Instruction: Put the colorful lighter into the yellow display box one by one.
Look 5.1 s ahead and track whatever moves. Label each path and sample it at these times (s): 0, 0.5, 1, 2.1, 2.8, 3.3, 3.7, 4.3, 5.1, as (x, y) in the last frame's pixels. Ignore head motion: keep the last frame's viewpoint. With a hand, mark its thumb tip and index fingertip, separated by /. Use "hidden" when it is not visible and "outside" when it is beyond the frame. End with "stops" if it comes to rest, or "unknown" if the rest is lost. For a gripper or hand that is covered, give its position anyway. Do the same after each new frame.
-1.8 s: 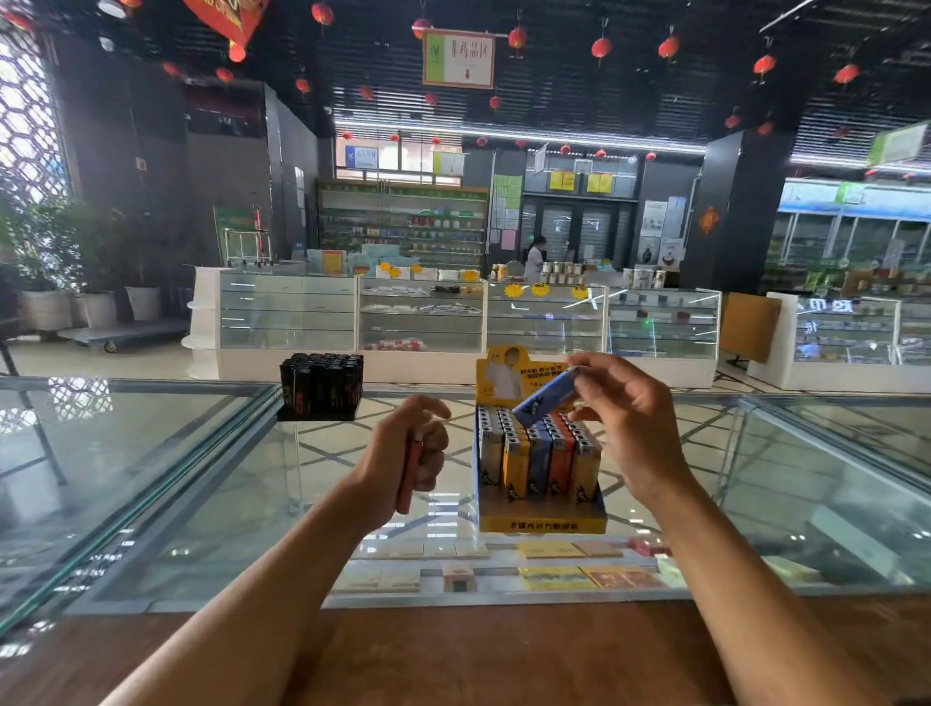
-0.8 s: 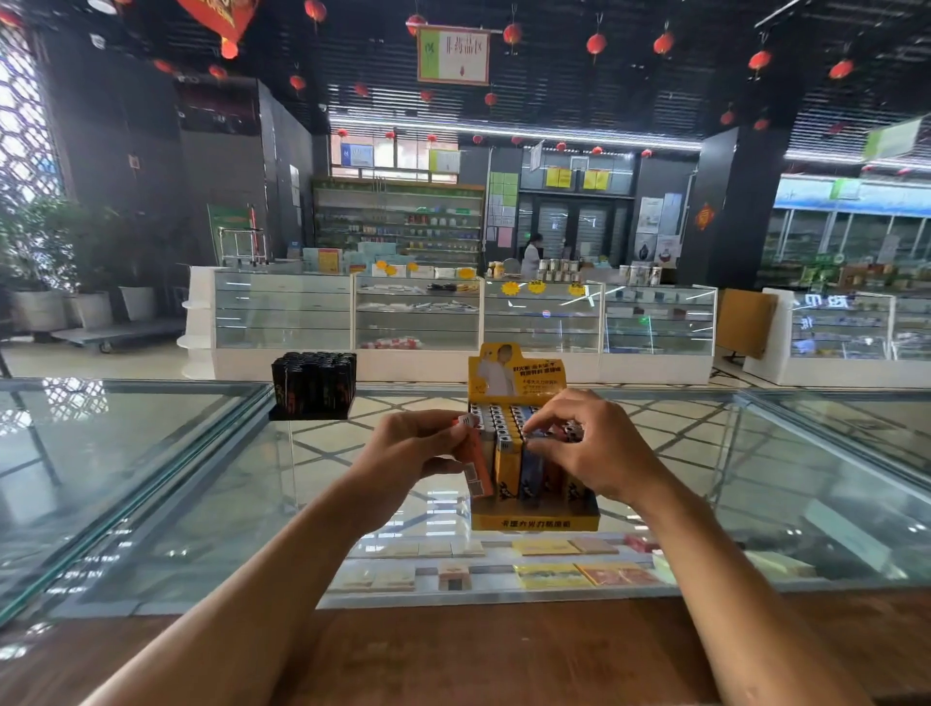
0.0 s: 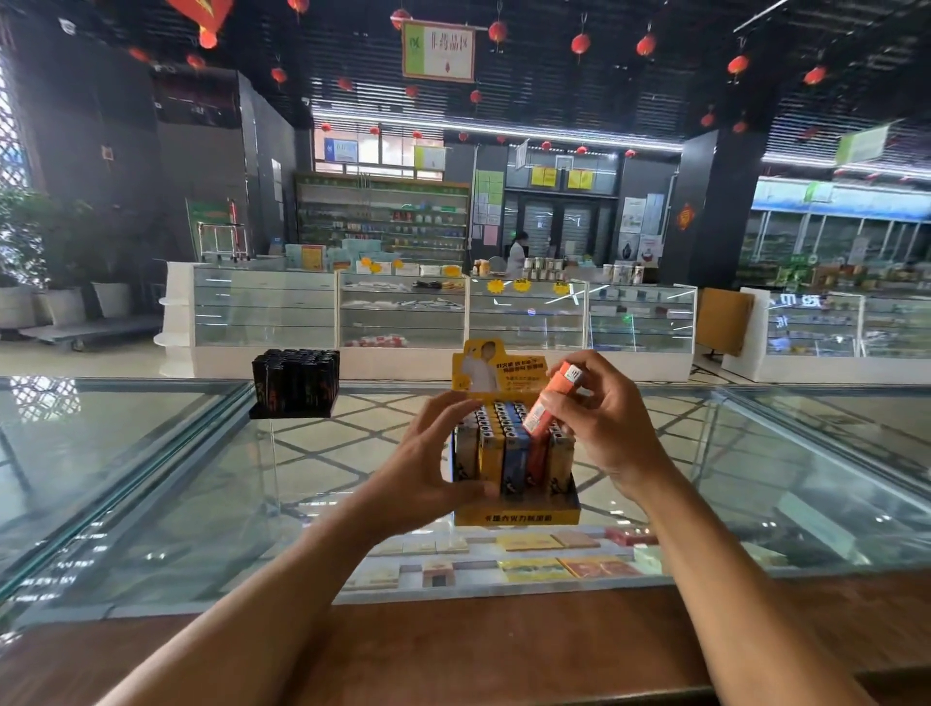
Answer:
yellow lighter display box: (514, 441) (514, 441) (514, 441) (510, 441) (481, 405) (396, 377) (391, 364) stops
orange lighter: (551, 399) (554, 397) (541, 439) (393, 348) stops
blue lighter: hidden hidden hidden hidden hidden (464, 430) (464, 430) (464, 430) (418, 378)
left hand: (502, 490)/(488, 402) (496, 520)/(482, 404) (496, 520)/(484, 405) (481, 528)/(471, 409) (456, 494)/(440, 398) (367, 449)/(358, 373) (362, 423)/(357, 358) (362, 421)/(356, 359) (363, 421)/(345, 362)
right hand: (542, 397)/(550, 384) (566, 398)/(563, 404) (546, 431)/(546, 394) (535, 528)/(556, 413) (504, 477)/(529, 408) (403, 432)/(437, 375) (397, 409)/(426, 357) (450, 410)/(459, 378) (420, 339)/(422, 330)

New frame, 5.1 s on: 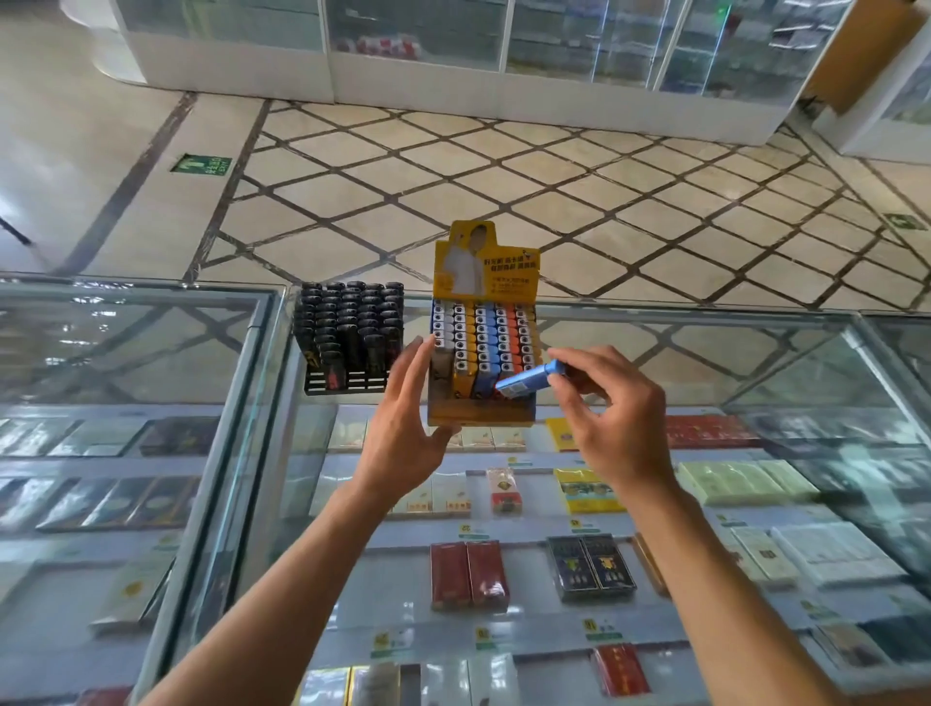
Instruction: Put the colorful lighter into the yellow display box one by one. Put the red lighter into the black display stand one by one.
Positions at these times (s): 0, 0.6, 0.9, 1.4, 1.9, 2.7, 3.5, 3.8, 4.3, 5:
blue lighter: (529, 380) (489, 388) (485, 387) (485, 387) hidden hidden hidden hidden hidden hidden
left hand: (456, 425)/(427, 341) (469, 427)/(452, 343) (466, 425)/(450, 343) (465, 424)/(448, 344) (528, 469)/(519, 374) outside outside outside outside outside
right hand: (557, 375)/(558, 351) (483, 373)/(509, 369) (483, 387)/(508, 382) (489, 395)/(503, 373) (621, 478)/(673, 409) outside outside outside outside outside

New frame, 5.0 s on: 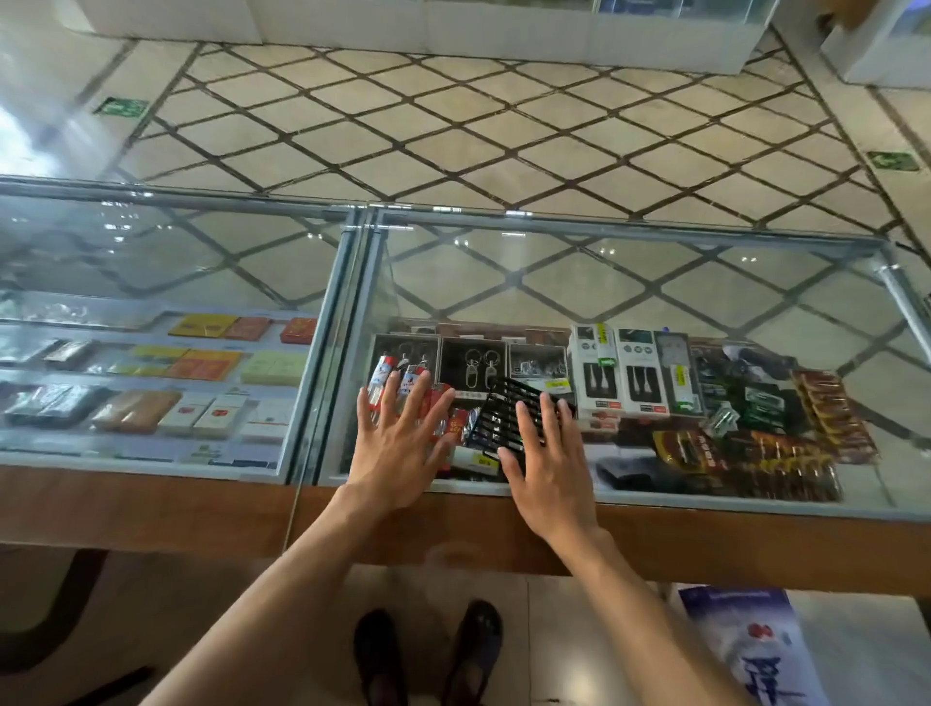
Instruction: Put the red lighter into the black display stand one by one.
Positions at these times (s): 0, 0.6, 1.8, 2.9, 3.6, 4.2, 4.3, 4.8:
black grid display stand: (512, 419) (363, 411) outside outside outside outside outside outside
clear lighter with red label: (454, 431) (284, 433) outside outside outside outside stops
left hand: (451, 433)/(447, 386) (278, 443)/(275, 390) outside outside outside outside outside outside
right hand: (506, 444)/(527, 405) (342, 440)/(365, 394) outside outside outside outside outside outside

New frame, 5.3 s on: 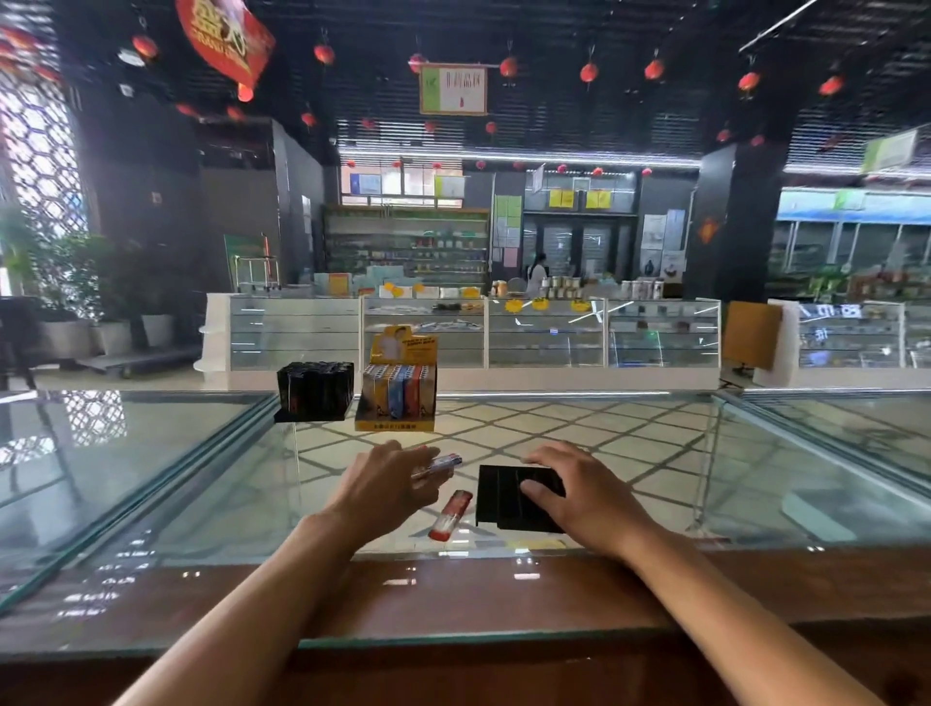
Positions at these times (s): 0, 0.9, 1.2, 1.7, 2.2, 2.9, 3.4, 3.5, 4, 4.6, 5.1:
clear lighter with white label: hidden (490, 407) (483, 429) (483, 443) stops
clear lighter with red label: hidden hidden hidden (456, 428) (463, 418) (519, 393) (515, 438) (508, 442) (502, 444) stops
clear lighter with red label: hidden (453, 413) (437, 409) (449, 412) (458, 405) (450, 416) (451, 413) (452, 413) (460, 407) (483, 418) (532, 428)
clear lighter with red label: hidden hidden hidden (427, 409) (439, 401) (431, 408) (431, 411) (432, 411) (433, 408) (447, 413) (424, 399)
left hand: (442, 476)/(446, 457) (443, 413)/(452, 407) (431, 409)/(443, 416) (438, 430)/(446, 408) (450, 421)/(459, 397) (447, 422)/(449, 401) (448, 427)/(455, 419) (447, 428)/(456, 420) (451, 427)/(458, 415) (466, 428)/(475, 420) (443, 415)/(458, 413)
right hand: (522, 479)/(521, 457) (515, 384)/(509, 378) (504, 415)/(503, 398) (487, 431)/(480, 413) (477, 417)/(478, 411) (541, 388)/(537, 383) (518, 427)/(515, 410) (513, 430)/(509, 414) (507, 442)/(504, 423) (504, 408)/(498, 395) (536, 404)/(530, 396)

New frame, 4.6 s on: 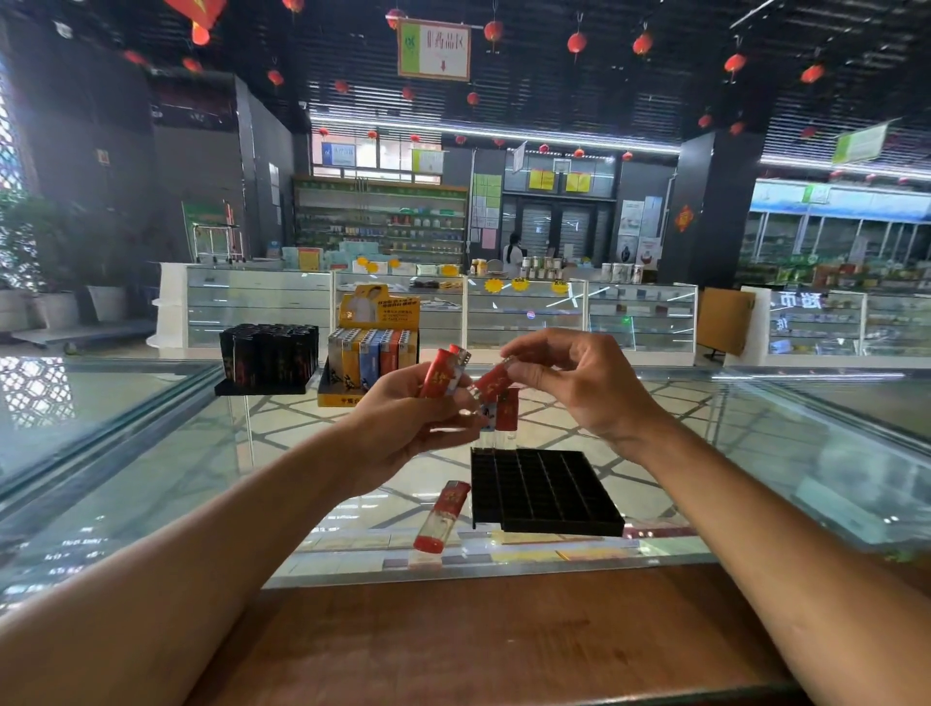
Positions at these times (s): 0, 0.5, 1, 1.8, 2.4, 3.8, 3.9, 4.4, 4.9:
clear lighter with red label: (486, 386) (545, 400) (528, 418) stops
clear lighter with white label: (458, 364) (433, 367) (437, 361) (492, 379) (579, 385) (554, 419) stops
clear lighter with red label: (439, 378) (409, 362) (408, 363) (445, 367) (472, 380) (518, 399) (523, 385) (584, 376) (577, 418)
left hand: (465, 397)/(475, 388) (432, 382)/(451, 381) (433, 379)/(448, 371) (469, 384)/(487, 386) (462, 399)/(494, 396) (498, 419)/(514, 413) (497, 400)/(506, 405) (508, 497)/(499, 369) (501, 527)/(490, 370)
right hand: (514, 372)/(507, 355) (551, 370)/(544, 359) (534, 404)/(528, 387) (520, 361)/(514, 350) (585, 364)/(580, 344) (537, 380)/(525, 360) (551, 359)/(551, 350) (592, 343)/(593, 331) (579, 403)/(574, 386)

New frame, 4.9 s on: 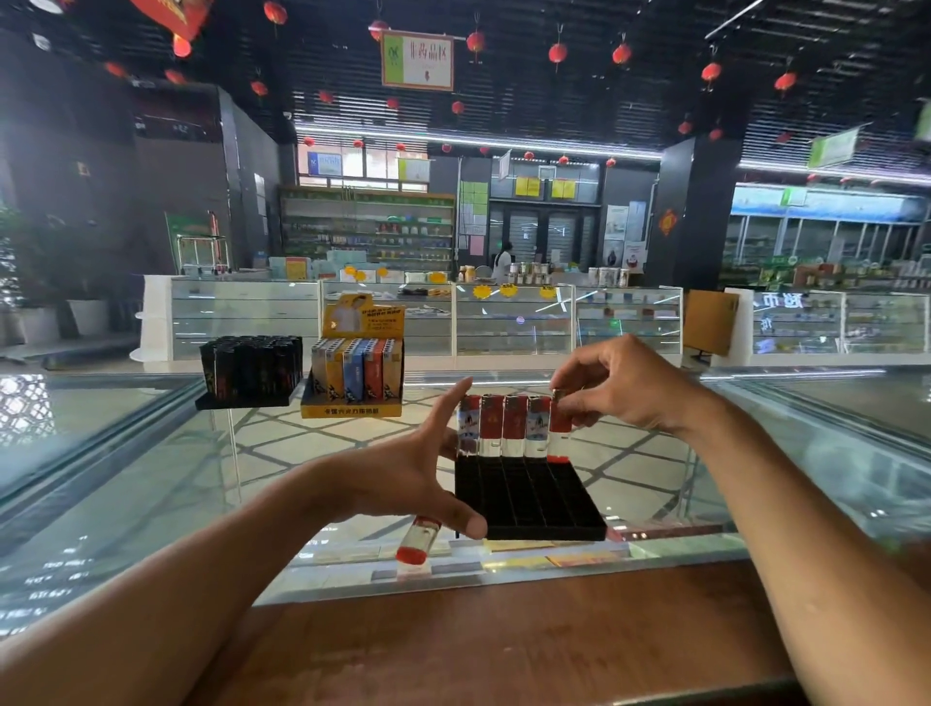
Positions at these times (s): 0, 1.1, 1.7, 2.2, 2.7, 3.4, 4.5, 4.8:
clear lighter with white label: (537, 425) (509, 391) (468, 427) stops
clear lighter with red label: (422, 534) (422, 534) (422, 534) (422, 534) (418, 505) (557, 373) (539, 424) (539, 425)
left hand: (486, 535)/(473, 378) (465, 535)/(465, 389) (462, 532)/(465, 391) (451, 523)/(420, 446) (413, 530)/(420, 506) (512, 466)/(494, 361) (497, 528)/(492, 383) (493, 525)/(497, 385)
right hand: (563, 408)/(557, 391) (517, 372)/(515, 353) (465, 418)/(468, 391) (479, 425)/(494, 358) (494, 521)/(507, 432) (571, 347)/(559, 330) (540, 400)/(534, 388) (537, 407)/(531, 393)

